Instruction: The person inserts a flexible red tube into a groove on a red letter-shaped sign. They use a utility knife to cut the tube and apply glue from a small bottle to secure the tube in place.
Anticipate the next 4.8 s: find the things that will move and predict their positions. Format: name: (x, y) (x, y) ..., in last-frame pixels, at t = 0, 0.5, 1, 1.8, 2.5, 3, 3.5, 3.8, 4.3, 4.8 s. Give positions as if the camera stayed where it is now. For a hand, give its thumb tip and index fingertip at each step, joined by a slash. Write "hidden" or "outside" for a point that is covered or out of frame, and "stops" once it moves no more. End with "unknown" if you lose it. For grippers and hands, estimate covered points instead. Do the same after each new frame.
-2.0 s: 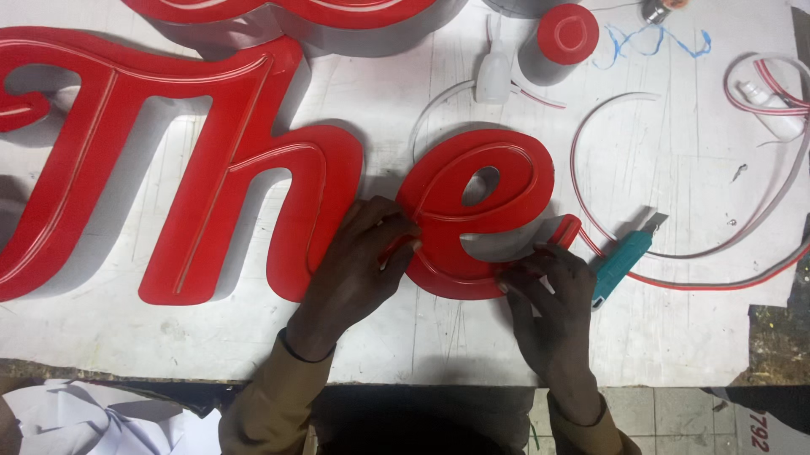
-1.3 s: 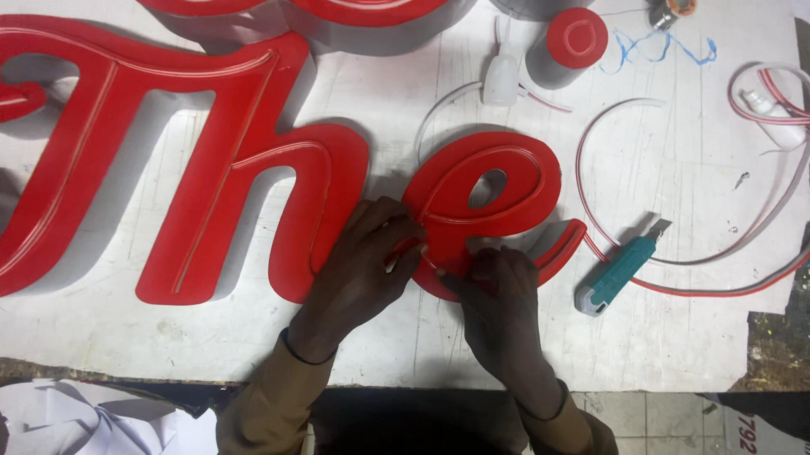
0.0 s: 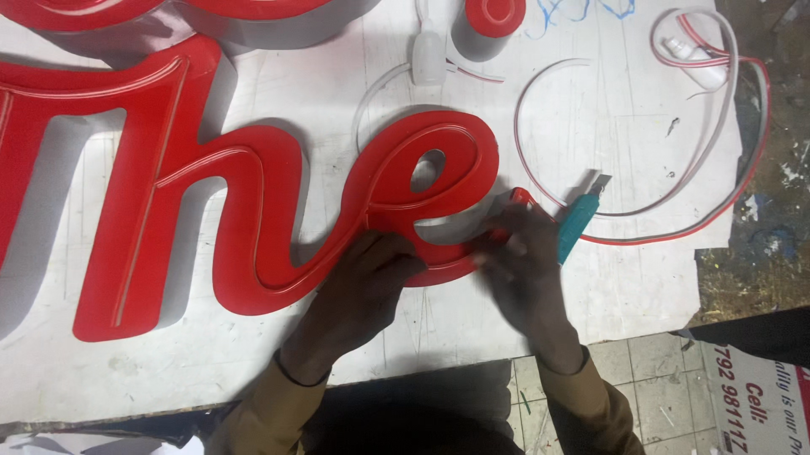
left hand: (410, 268)/(423, 273) (427, 272)/(430, 273) (477, 259)/(460, 267) (474, 255)/(466, 261) (474, 261)/(469, 264) (486, 252)/(489, 244) (496, 237)/(502, 230) (496, 240)/(498, 237) (499, 239)/(501, 234) (492, 245)/(494, 237)
right hand: (482, 247)/(486, 237) (526, 198)/(517, 194) (535, 198)/(520, 194) (526, 200)/(522, 192) (524, 200)/(524, 192) (523, 203)/(524, 191) (524, 201)/(525, 193) (533, 198)/(524, 190) stops

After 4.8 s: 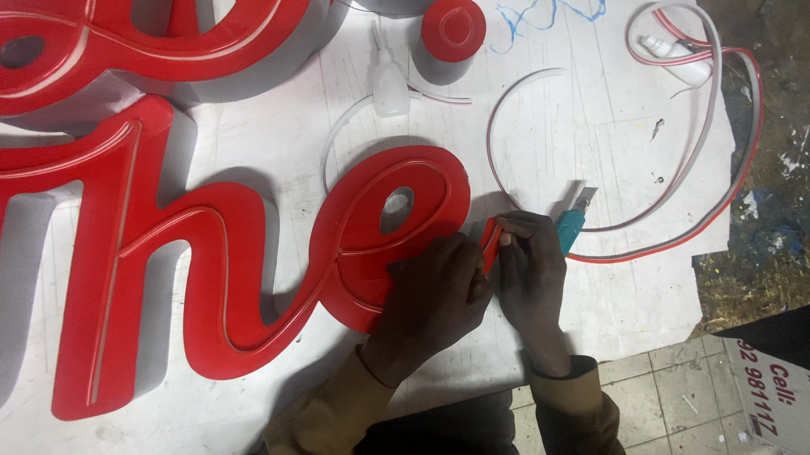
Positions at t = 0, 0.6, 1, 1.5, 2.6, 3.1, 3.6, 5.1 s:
left hand: (470, 283)/(471, 276) (478, 279)/(475, 279) (482, 278)/(482, 265) (470, 284)/(460, 276) (489, 326)/(458, 352) (481, 327)/(467, 357) (468, 312)/(474, 338) (485, 314)/(481, 332)
right hand: (505, 230)/(499, 220) (507, 242)/(503, 229) (525, 175)/(510, 168) (450, 145)/(440, 141) (504, 117)/(487, 116) (488, 120)/(476, 121) (468, 146)/(464, 112) (463, 156)/(461, 136)

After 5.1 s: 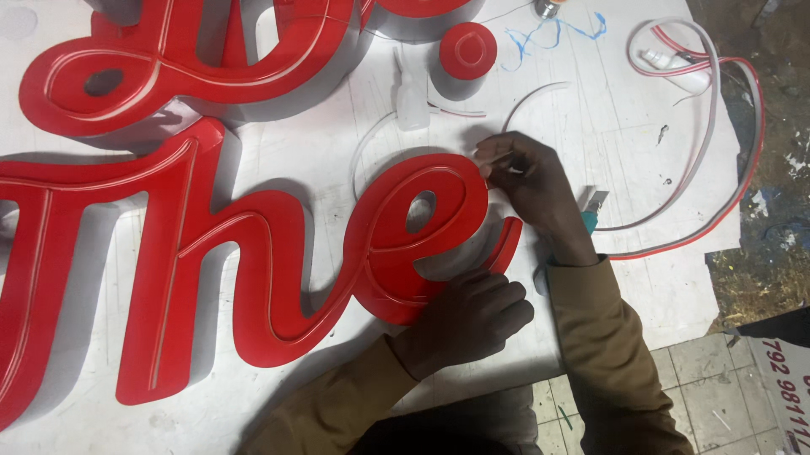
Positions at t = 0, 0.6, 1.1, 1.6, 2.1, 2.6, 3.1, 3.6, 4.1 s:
long red and white flexible tube: (683, 186) (683, 186) (683, 186) (683, 186) (683, 186) (683, 186) (683, 186) (692, 187) (694, 141)
curved white flexible tube: (362, 142) (362, 142) (362, 142) (362, 142) (362, 142) (362, 142) (362, 142) (362, 142) (380, 122)
teal utility knife: (589, 221) (589, 221) (589, 221) (589, 221) (589, 221) (589, 221) (589, 221) (564, 260) (615, 235)
left hand: (507, 308)/(504, 324) (510, 309)/(506, 323) (513, 311)/(505, 326) (504, 303)/(502, 329) (504, 308)/(513, 329) (367, 213)/(364, 197) (379, 225)/(369, 196) (378, 220)/(374, 196) (376, 134)/(370, 115)
right hand: (481, 164)/(478, 146) (473, 169)/(464, 156) (498, 158)/(490, 141) (477, 171)/(478, 140) (512, 144)/(514, 117) (523, 140)/(515, 132) (550, 184)/(544, 173) (557, 191)/(555, 181) (539, 103)/(565, 65)

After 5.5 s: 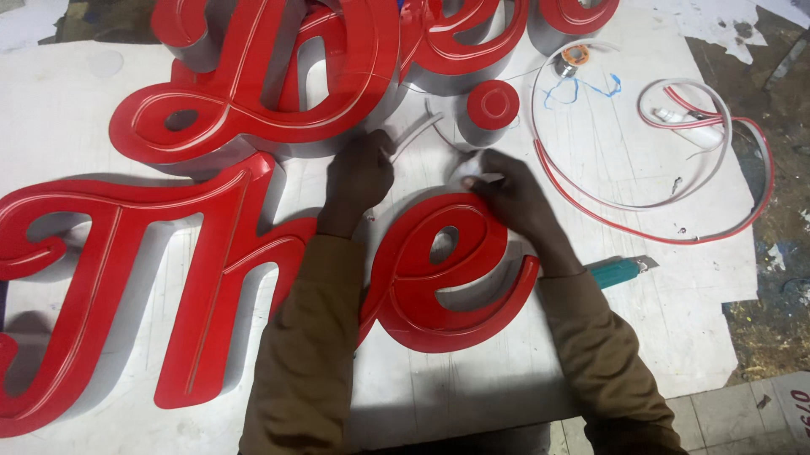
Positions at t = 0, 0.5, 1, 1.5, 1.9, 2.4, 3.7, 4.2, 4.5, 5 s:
red "The" letter sign: (225, 270) (225, 270) (225, 270) (225, 270) (226, 263) (237, 241) stops
round red sign dot: (492, 105) (492, 105) (492, 105) (517, 210) (458, 366) (440, 293) stops
short red flexible tube: (451, 143) (475, 152) (455, 131) (406, 315) (401, 292) (409, 259) (414, 284) (415, 278) (427, 284) (416, 298)
curved white flexible tube: (411, 133) (431, 111) (398, 148) (356, 194) (348, 198) stops
small translucent glue bottle: (471, 169) (585, 143) (576, 148) stops
left hand: (383, 157)/(394, 150) (452, 155)/(463, 144) (438, 138)/(430, 146) (383, 327)/(406, 312) (387, 301)/(403, 288) (426, 269)/(420, 251) (419, 288)/(419, 283) (417, 283)/(420, 279) (414, 288)/(419, 284) (424, 270)/(418, 247)
right hand: (468, 183)/(472, 169) (578, 151)/(600, 133) (487, 136)/(523, 83) (499, 254)/(543, 162) (453, 430)/(459, 322) (411, 347)/(443, 255) (491, 191)/(487, 194) (473, 232)/(463, 229) (472, 283)/(462, 271) (492, 326)/(462, 306)

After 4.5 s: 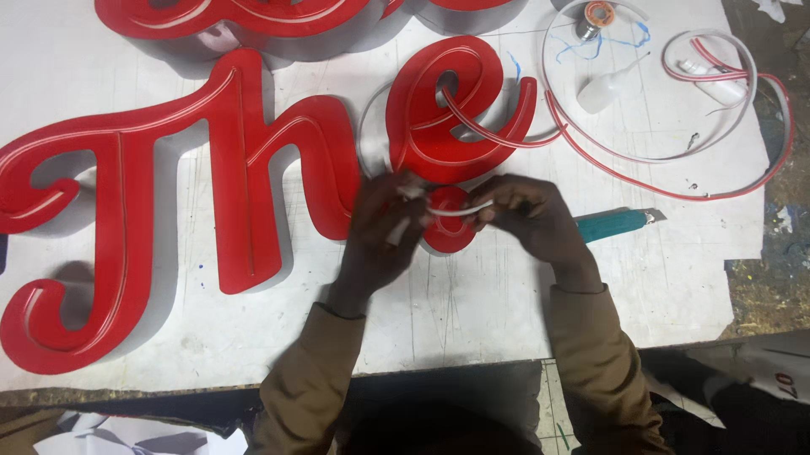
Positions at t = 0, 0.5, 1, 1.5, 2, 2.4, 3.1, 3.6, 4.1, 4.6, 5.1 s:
short red flexible tube: (437, 211) (426, 222) (441, 249) (441, 222) (442, 250) (446, 249) (445, 274) (474, 264) (481, 236) (477, 229) (473, 205)
left hand: (425, 210)/(430, 205) (435, 193)/(431, 168) (467, 210)/(473, 197) (399, 232)/(403, 214) (441, 207)/(446, 183) (438, 202)/(444, 199) (443, 209)/(455, 201) (437, 208)/(447, 212) (440, 208)/(448, 214) (443, 210)/(451, 204) (444, 240)/(448, 218)
right hand: (482, 212)/(473, 201) (501, 249)/(471, 232) (483, 201)/(477, 174) (495, 184)/(492, 170) (475, 240)/(471, 229) (497, 229)/(493, 220) (437, 280)/(440, 225) (470, 258)/(444, 249) (479, 243)/(449, 240) (466, 236)/(453, 245) (467, 236)/(460, 246)

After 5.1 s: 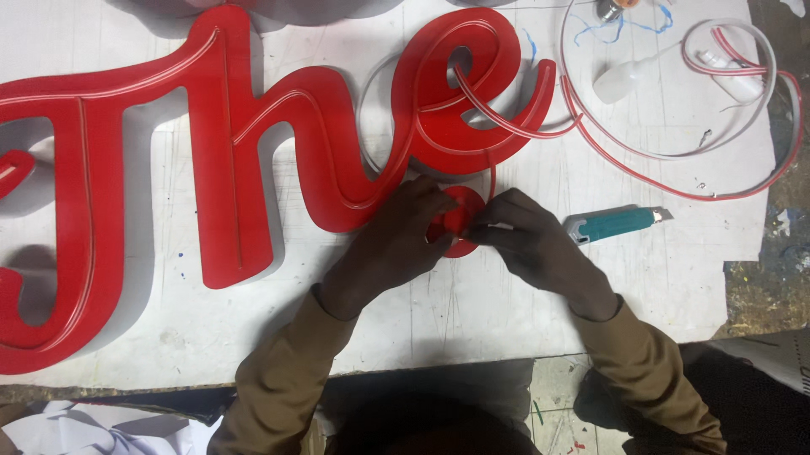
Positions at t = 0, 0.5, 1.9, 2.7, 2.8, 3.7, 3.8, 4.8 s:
round red sign dot: (457, 221) (456, 222) (458, 222) (461, 222) (461, 221) (456, 243) (452, 246) (423, 246)
short red flexible tube: (487, 200) (479, 190) (467, 200) (469, 207) (470, 208) (469, 238) (468, 239) (438, 248)
left hand: (455, 236)/(459, 212) (452, 229)/(460, 210) (452, 228)/(461, 204) (452, 206)/(454, 206) (454, 204)/(455, 206) (471, 265)/(461, 222) (469, 271)/(461, 223) (425, 284)/(436, 242)
right hand: (478, 232)/(470, 242) (477, 227)/(470, 244) (468, 214)/(478, 167) (473, 217)/(470, 198) (473, 216)/(469, 198) (484, 270)/(475, 234) (474, 273)/(471, 234) (449, 262)/(475, 199)

